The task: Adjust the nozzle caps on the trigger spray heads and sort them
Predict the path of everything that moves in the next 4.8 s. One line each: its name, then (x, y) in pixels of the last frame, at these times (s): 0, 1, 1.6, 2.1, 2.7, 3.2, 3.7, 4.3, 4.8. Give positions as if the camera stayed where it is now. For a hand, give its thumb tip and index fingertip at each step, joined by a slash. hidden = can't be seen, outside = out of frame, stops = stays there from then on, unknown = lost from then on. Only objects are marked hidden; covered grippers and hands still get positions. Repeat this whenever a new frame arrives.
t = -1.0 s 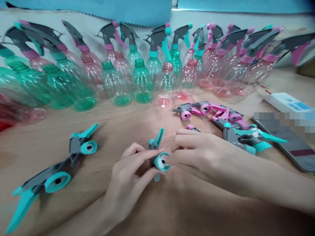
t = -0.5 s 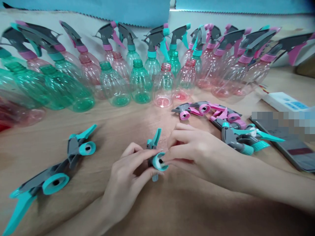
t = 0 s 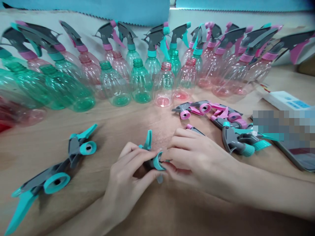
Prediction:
teal and grey spray head: (153, 159) (146, 169) (58, 186) (70, 176) stops
pink and grey spray head: (193, 129) (193, 129) (197, 144) (196, 140) (184, 177) (157, 169) (155, 165) (158, 157) (152, 161)
left hand: (161, 165)/(163, 155) (148, 182)/(156, 165) (64, 194)/(76, 176) (156, 175)/(164, 170) (194, 194)/(185, 165) (169, 180)/(168, 162) (157, 173)/(165, 158) (158, 170)/(169, 157) (159, 170)/(162, 164)
right hand: (167, 161)/(165, 164) (164, 181)/(161, 179) (202, 163)/(196, 151) (206, 166)/(193, 146) (206, 199)/(197, 184) (157, 198)/(173, 174) (160, 176)/(169, 166) (160, 178)/(158, 169) (167, 168)/(169, 168)

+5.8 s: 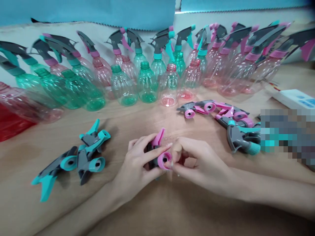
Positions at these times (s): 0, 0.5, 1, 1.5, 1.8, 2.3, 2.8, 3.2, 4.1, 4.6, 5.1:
left hand: (168, 163)/(172, 147) (163, 161)/(168, 152) (159, 158)/(168, 147) (161, 158)/(167, 144) (161, 158)/(166, 145) (164, 161)/(165, 152) (164, 161)/(164, 154) (164, 162)/(167, 152) (166, 165)/(168, 154) (167, 165)/(169, 155) (168, 167)/(169, 155)
right hand: (173, 165)/(176, 168) (173, 167)/(178, 163) (175, 159)/(172, 161) (173, 164)/(171, 170) (177, 156)/(184, 158) (174, 156)/(175, 159) (172, 159)/(169, 163) (172, 166)/(165, 167) (172, 165)/(170, 167) (170, 166)/(172, 172) (171, 169)/(174, 178)

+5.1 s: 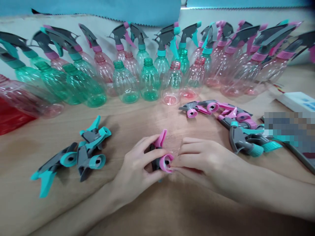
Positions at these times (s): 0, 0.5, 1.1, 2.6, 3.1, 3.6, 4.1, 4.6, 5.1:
pink and grey spray head: (161, 157) (163, 162) (160, 161) (67, 136) stops
pink and grey spray head: (190, 109) (190, 109) (190, 109) (192, 109) (201, 127) (188, 156) (164, 152) (162, 151) (163, 149)
left hand: (169, 167)/(170, 154) (171, 171)/(171, 158) (173, 181)/(170, 160) (186, 115)/(194, 114) (197, 132)/(204, 126) (192, 162)/(194, 147) (168, 155)/(171, 143) (171, 154)/(172, 141) (168, 155)/(172, 146)
right hand: (173, 169)/(175, 177) (175, 170)/(171, 169) (174, 177)/(168, 173) (198, 178)/(194, 181) (222, 150)/(219, 149) (206, 157)/(201, 158) (181, 158)/(177, 169) (174, 151)/(170, 161) (174, 156)/(171, 154)

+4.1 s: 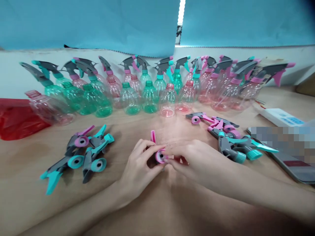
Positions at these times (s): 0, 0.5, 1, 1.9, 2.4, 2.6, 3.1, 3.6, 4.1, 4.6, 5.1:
pink and grey spray head: (158, 153) (157, 152) (157, 151) (158, 152) (157, 149) (157, 149) (158, 150) (157, 151) (156, 151) (158, 149) (93, 143)
left hand: (163, 159)/(166, 148) (165, 158)/(166, 147) (164, 159)/(166, 150) (165, 160)/(166, 152) (168, 161)/(166, 149) (168, 159)/(166, 149) (167, 162)/(165, 150) (166, 161)/(165, 149) (165, 160)/(165, 150) (165, 160)/(166, 148) (104, 151)/(106, 135)
right hand: (173, 160)/(169, 170) (168, 154)/(164, 163) (167, 159)/(166, 158) (167, 162)/(171, 167) (170, 150)/(167, 156) (168, 155)/(167, 163) (170, 153)/(176, 160) (167, 155)/(167, 158) (164, 157)/(171, 161) (163, 155)/(170, 159) (172, 153)/(168, 155)

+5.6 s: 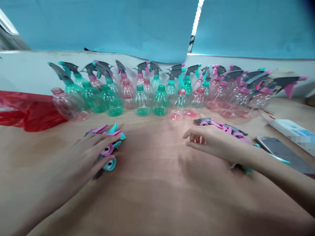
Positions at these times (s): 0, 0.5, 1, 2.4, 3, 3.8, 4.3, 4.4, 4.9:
pink and grey spray head: (204, 123) (205, 122) (183, 151) (173, 146) (176, 147) (178, 150) (175, 149) stops
left hand: (117, 154)/(125, 137) (193, 153)/(199, 148) (186, 161)/(193, 145) (182, 152)/(177, 146) (181, 155)/(180, 147) (178, 154)/(180, 153) (178, 155)/(180, 150) (178, 154)/(180, 148) (181, 155)/(180, 148)
right hand: (189, 142)/(185, 140) (199, 128)/(198, 124) (203, 144)/(197, 143) (185, 153)/(179, 160) (183, 152)/(180, 153) (186, 159)/(185, 159) (192, 166)/(187, 166) (190, 164)/(186, 165) (187, 155)/(178, 152)

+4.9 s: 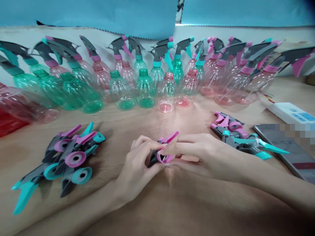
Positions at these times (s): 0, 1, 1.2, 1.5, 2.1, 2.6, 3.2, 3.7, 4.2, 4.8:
pink and grey spray head: (161, 153) (162, 151) (164, 152) (163, 152) (164, 154) (164, 156) (165, 158) (163, 156) (164, 156) (168, 157)
left hand: (168, 159)/(166, 152) (168, 159)/(166, 150) (171, 163)/(167, 149) (171, 164)/(166, 153) (171, 164)/(167, 152) (172, 164)/(170, 154) (174, 166)/(171, 159) (171, 163)/(171, 157) (173, 164)/(172, 155) (174, 167)/(178, 150)
right hand: (173, 164)/(162, 159) (185, 158)/(177, 163) (180, 154)/(178, 160) (175, 161)/(173, 166) (176, 161)/(170, 159) (175, 163)/(170, 163) (171, 164)/(173, 166) (170, 163)/(169, 166) (173, 164)/(172, 162) (180, 161)/(180, 164)

